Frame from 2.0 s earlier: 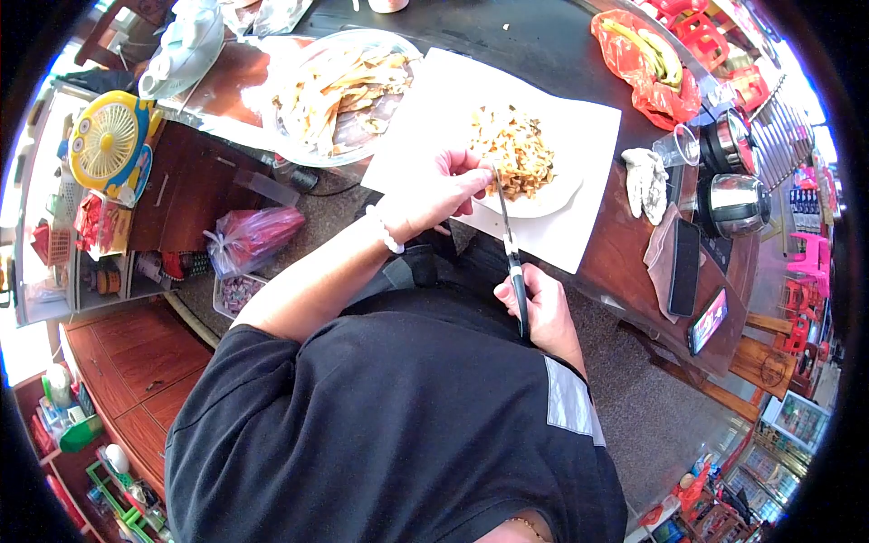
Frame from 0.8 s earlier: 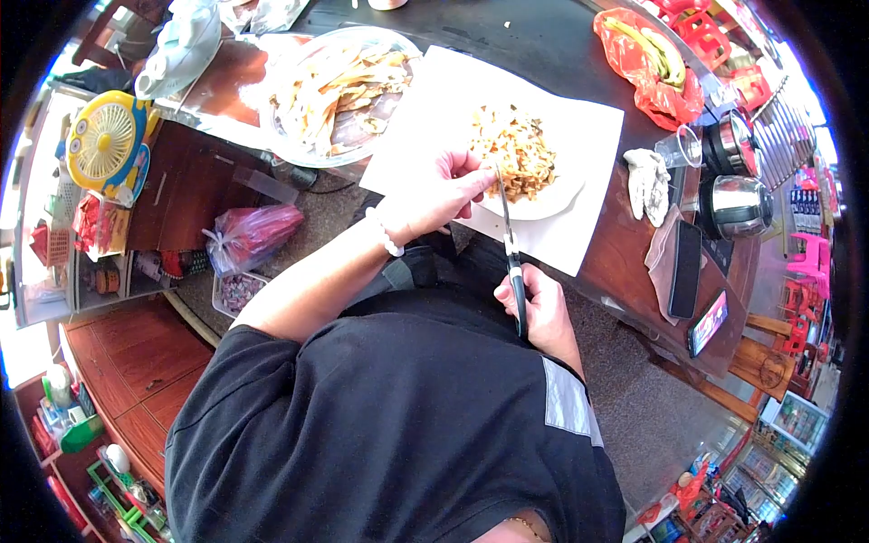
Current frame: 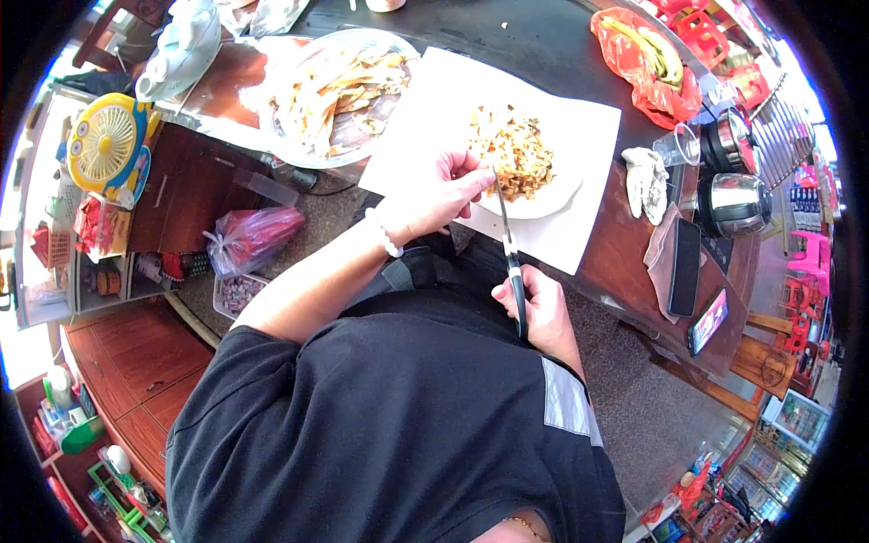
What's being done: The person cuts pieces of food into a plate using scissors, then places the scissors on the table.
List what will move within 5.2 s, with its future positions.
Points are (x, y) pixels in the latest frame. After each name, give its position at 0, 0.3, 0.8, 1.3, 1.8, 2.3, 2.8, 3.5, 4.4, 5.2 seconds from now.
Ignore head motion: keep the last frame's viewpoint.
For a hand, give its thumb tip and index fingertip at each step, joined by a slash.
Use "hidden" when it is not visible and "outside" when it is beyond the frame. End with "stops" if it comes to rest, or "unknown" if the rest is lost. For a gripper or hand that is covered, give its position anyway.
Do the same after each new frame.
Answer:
short dried food strip: hidden hidden hidden hidden hidden (374, 243) (465, 199) (491, 203) (488, 189) (493, 187)
left hand: (495, 174)/(486, 183) (495, 167)/(488, 173) (441, 245)/(442, 247) (449, 233)/(458, 217) (462, 225)/(472, 206) (374, 245)/(363, 242) (473, 184)/(466, 196) (495, 206)/(486, 215) (485, 197)/(477, 206) (486, 194)/(481, 202)

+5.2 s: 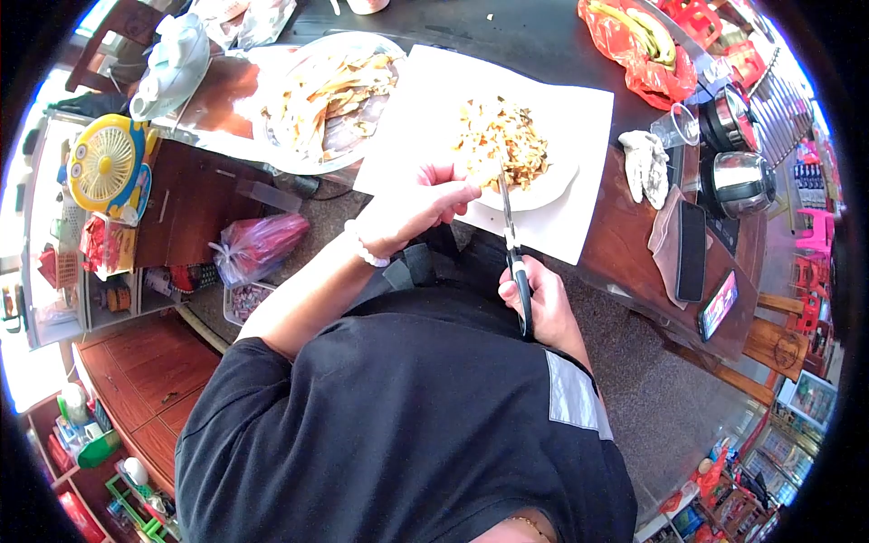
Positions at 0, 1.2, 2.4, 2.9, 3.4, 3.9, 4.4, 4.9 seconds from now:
black-handled kitchen scissors: (513, 251) (513, 249) (513, 248) (512, 250) (508, 254) (511, 248) (507, 252) (538, 266)
left hand: (478, 188)/(474, 197) (479, 185)/(477, 193) (479, 177)/(476, 185) (479, 175)/(476, 185) (476, 177)/(469, 191) (474, 169)/(469, 181) (481, 170)/(476, 181) (459, 160)/(455, 154)
right hand: (497, 283)/(509, 287) (500, 282)/(506, 291) (500, 281)/(510, 289) (498, 284)/(510, 289) (494, 289)/(508, 295) (497, 283)/(509, 291) (493, 287)/(507, 293) (532, 297)/(547, 300)

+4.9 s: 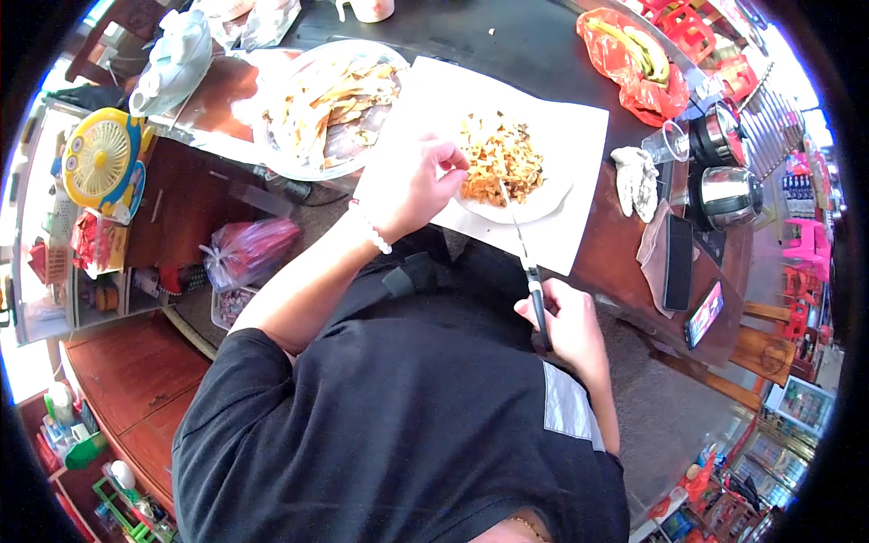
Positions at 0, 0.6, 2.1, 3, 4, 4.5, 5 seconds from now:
black-handled kitchen scissors: (532, 276) (552, 236) (556, 237) (520, 256) stops
long dried food strip: hidden hidden (376, 51) (472, 207) (465, 213) (467, 212) (472, 207)
left hand: (460, 172)/(456, 167) (438, 187)/(439, 184) (376, 46)/(382, 49) (491, 183)/(484, 197) (488, 180)/(478, 198) (490, 180)/(481, 196) (489, 179)/(488, 192)
right hand: (526, 306)/(541, 309) (548, 258)/(576, 259) (539, 272)/(551, 273) (506, 287)/(509, 296) (503, 286)/(503, 295) stops

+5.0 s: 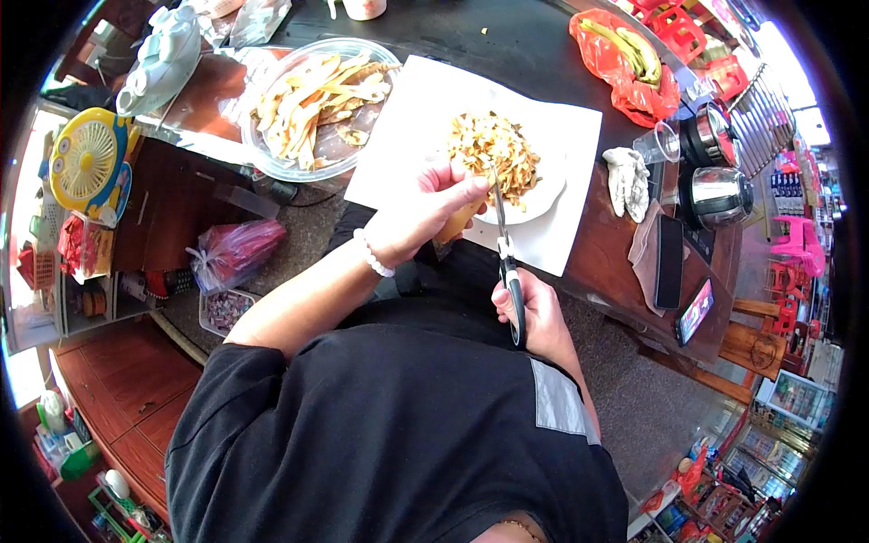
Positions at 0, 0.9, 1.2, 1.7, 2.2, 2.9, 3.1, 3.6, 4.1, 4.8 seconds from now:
long dried food strip: (467, 209) (473, 195) (470, 190) (471, 190) (473, 188) stops

